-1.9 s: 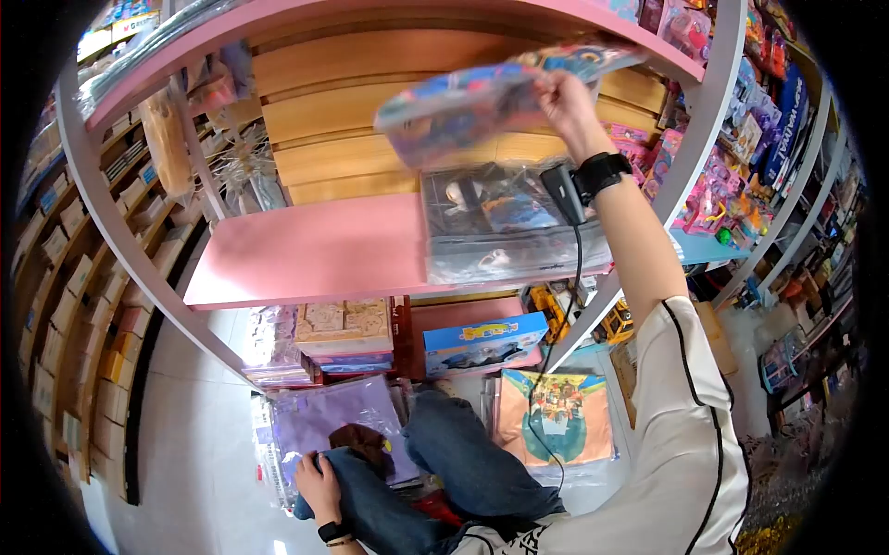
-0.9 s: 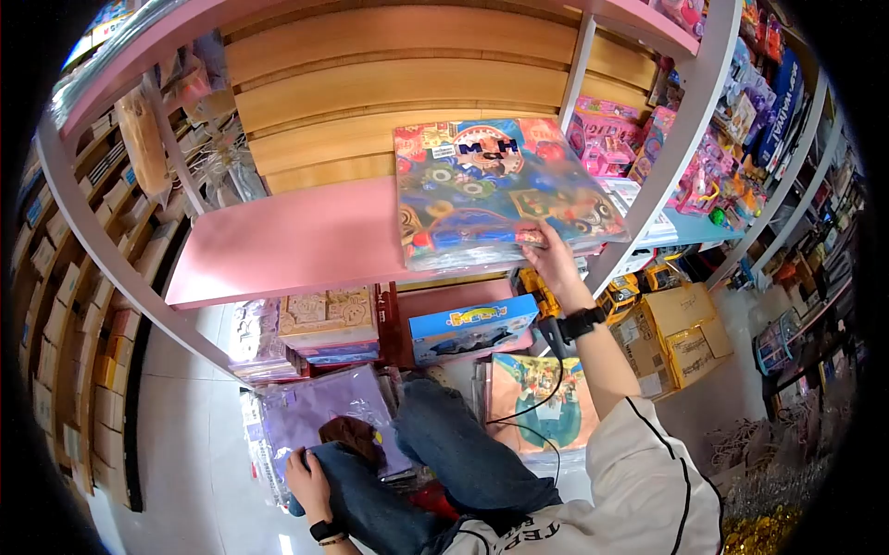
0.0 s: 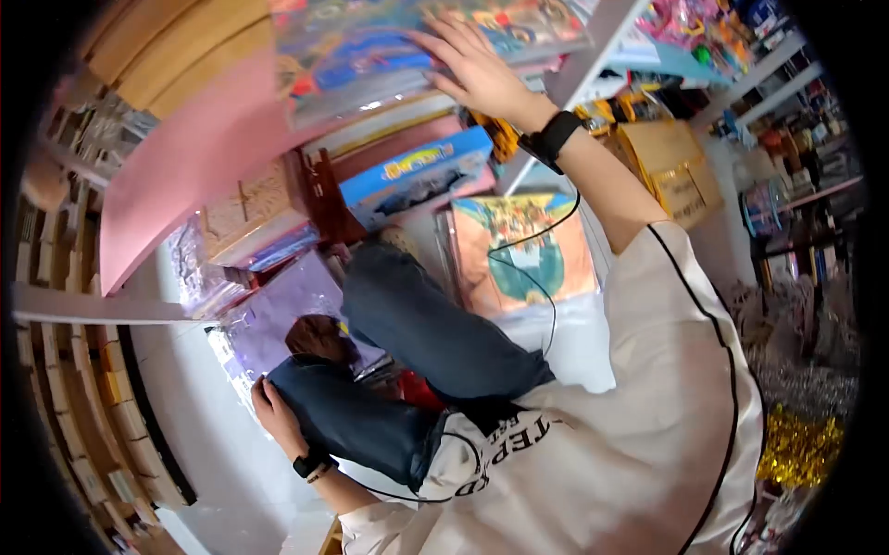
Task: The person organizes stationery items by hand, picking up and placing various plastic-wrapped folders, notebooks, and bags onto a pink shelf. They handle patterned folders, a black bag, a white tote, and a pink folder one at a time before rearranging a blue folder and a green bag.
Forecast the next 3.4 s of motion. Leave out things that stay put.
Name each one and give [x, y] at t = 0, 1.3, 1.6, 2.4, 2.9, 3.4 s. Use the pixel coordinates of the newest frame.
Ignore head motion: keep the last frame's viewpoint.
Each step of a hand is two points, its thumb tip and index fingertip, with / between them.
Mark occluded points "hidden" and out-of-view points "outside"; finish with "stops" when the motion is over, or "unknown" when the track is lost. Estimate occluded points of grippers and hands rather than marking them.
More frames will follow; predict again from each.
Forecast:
peach and teal printed bag in plastic: [522, 254] [522, 254] [525, 252] [532, 250] [531, 238] [519, 226]
left hand: [266, 385]/[263, 379] [268, 370]/[266, 369] [266, 368]/[265, 368] [265, 372]/[264, 369] [268, 384]/[261, 378] [370, 386]/[349, 364]
right hand: [439, 75]/[418, 42] [528, 292]/[522, 299] [541, 305]/[543, 323] [558, 297]/[552, 300] [581, 220]/[576, 213] [629, 203]/[628, 176]

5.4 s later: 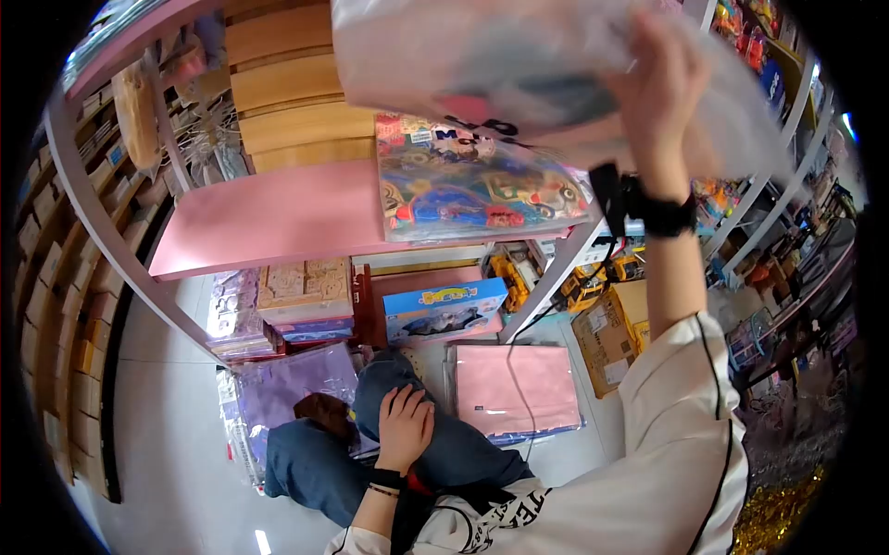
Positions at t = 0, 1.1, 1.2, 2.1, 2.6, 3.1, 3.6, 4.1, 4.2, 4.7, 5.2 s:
peach and teal printed bag in plastic: [521, 76] [477, 229] [482, 225] [497, 146] [495, 161] [486, 163] [489, 211] stops
pink plastic-wrapped folder: [515, 390] [515, 390] [515, 390] [515, 390] [515, 390] [515, 390] [515, 390] [515, 390] [515, 390] [515, 390] [555, 337]
left hand: [430, 410]/[429, 405] [383, 281]/[365, 273] [389, 279]/[370, 270] [424, 175]/[402, 161] [415, 192]/[411, 173] [439, 213]/[432, 184] [435, 213]/[421, 185] [387, 326]/[383, 303] [368, 348]/[369, 333] [341, 426]/[343, 414] [360, 418]/[363, 412]
right hand: [620, 42]/[616, 24] [557, 317]/[536, 304] [563, 299]/[553, 290] [565, 188]/[570, 189] [589, 242]/[604, 236] [537, 199]/[533, 182] [561, 252]/[559, 236] [530, 532]/[531, 529] [523, 508]/[524, 509] [507, 427]/[505, 428] [533, 393]/[529, 397]

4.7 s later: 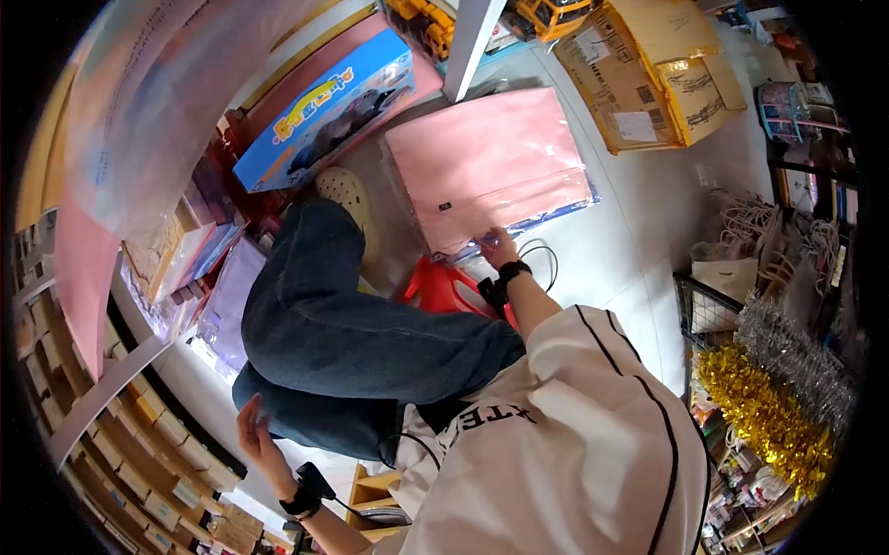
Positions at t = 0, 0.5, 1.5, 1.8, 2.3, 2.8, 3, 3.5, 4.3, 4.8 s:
pink plastic-wrapped folder: [490, 171] [493, 152] [378, 317] [371, 340] [383, 334] outside hidden [91, 112] hidden hidden
left hand: [260, 418]/[256, 399] [272, 391]/[272, 377] [346, 443]/[305, 422] [307, 428]/[291, 418] [348, 419]/[298, 387] outside unknown
right hand: [490, 227]/[488, 226] [509, 187]/[504, 195] [419, 359]/[410, 322] [386, 370]/[376, 355] [398, 358]/[396, 373] unknown

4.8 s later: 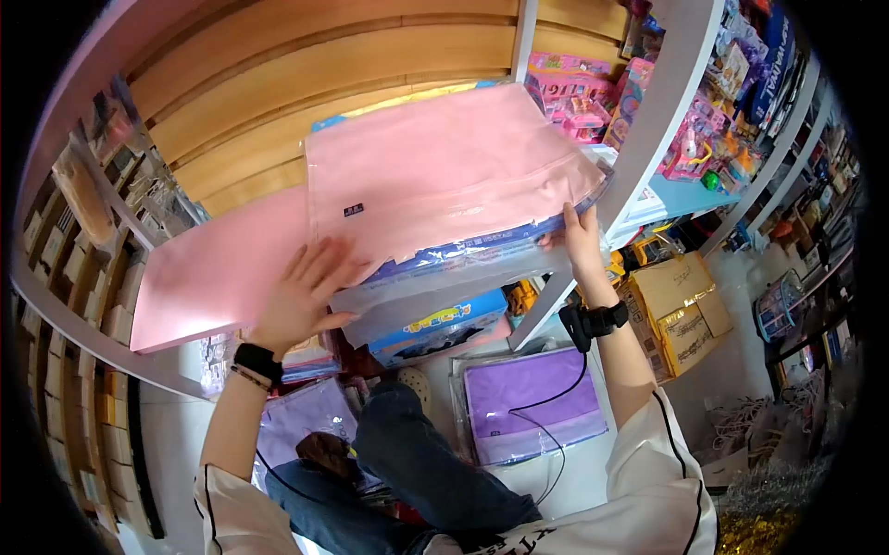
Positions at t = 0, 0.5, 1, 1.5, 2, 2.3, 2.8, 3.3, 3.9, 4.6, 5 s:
pink plastic-wrapped folder: [444, 180] [434, 172] [391, 229] [391, 229] [391, 229] [391, 229] [391, 229] [391, 229] [391, 229] [391, 229] hidden
purple plastic-wrapped folder: [532, 405] [532, 405] [532, 405] [532, 405] [532, 405] [532, 392] [568, 382] [684, 389] [401, 219] [430, 208] [442, 146]
left hand: [352, 315]/[359, 259] [349, 271]/[360, 241] [326, 291]/[317, 261] [307, 463]/[305, 457] [250, 501]/[245, 490] [255, 489]/[252, 479] [295, 463]/[295, 455] [316, 458]/[319, 452] [305, 460]/[307, 453] [301, 287]/[297, 277] [300, 205]/[294, 203]
right hand: [566, 203]/[568, 204] [552, 209]/[552, 213] [570, 326]/[573, 309] [550, 541]/[551, 545] [524, 445]/[521, 448] [529, 421]/[524, 426] [628, 397]/[607, 398] unknown

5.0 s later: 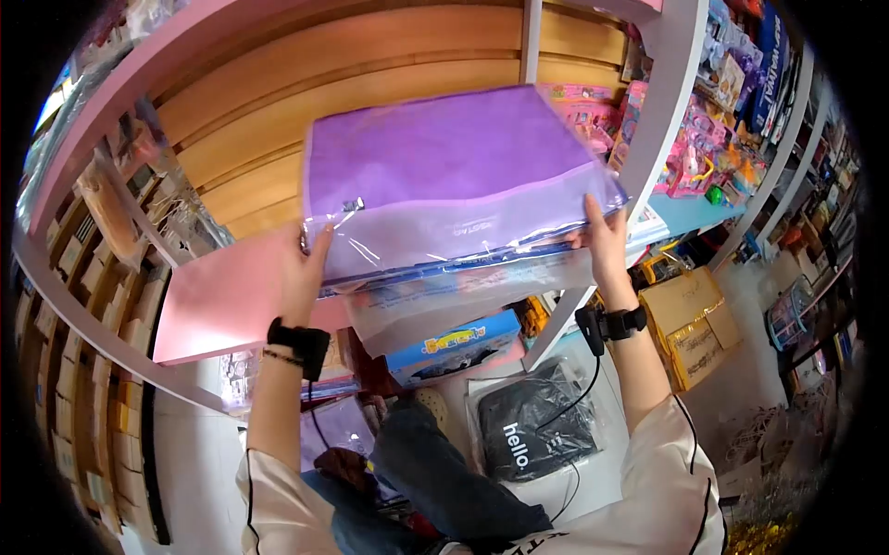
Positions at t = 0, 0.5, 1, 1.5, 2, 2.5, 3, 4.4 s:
purple plastic-wrapped folder: [456, 180] [458, 203] [448, 205] [396, 252] [396, 252] [396, 252] hidden hidden
left hand: [329, 233]/[323, 231] [335, 253]/[316, 246] [338, 257]/[323, 250] [314, 284]/[309, 274] [274, 503]/[276, 498] outside outside outside
right hand: [587, 203]/[595, 194] [560, 249]/[581, 212] [557, 259]/[567, 228] [557, 271]/[562, 236] [529, 504]/[531, 502] [491, 471]/[516, 453] [501, 463]/[505, 457] [515, 453]/[521, 449]

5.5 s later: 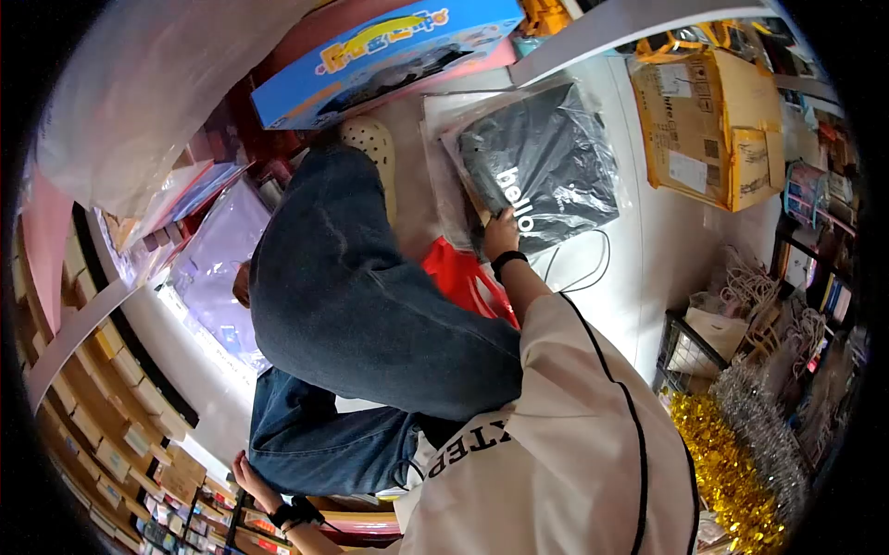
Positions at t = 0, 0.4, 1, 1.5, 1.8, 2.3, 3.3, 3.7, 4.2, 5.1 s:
black "hello" bag in plastic: [539, 166] [535, 168] [548, 161] [529, 169] [530, 168] [573, 152] [644, 209] [369, 383] [376, 315] [422, 294]
left hand: [240, 459]/[243, 451] [250, 464]/[252, 458] [241, 454]/[243, 447] [258, 470]/[261, 464] [255, 468]/[258, 462] [235, 444]/[236, 437] [486, 495]/[512, 451] outside/[400, 532] [324, 440]/[327, 422] [364, 458]/[356, 420]
right hand: [492, 231]/[498, 220] [494, 226]/[497, 220] [519, 220]/[519, 200] [477, 229]/[477, 223] [471, 224]/[480, 223] [576, 200]/[576, 193] [718, 309]/[723, 304] outside [377, 506]/[363, 489] [622, 447]/[651, 396]

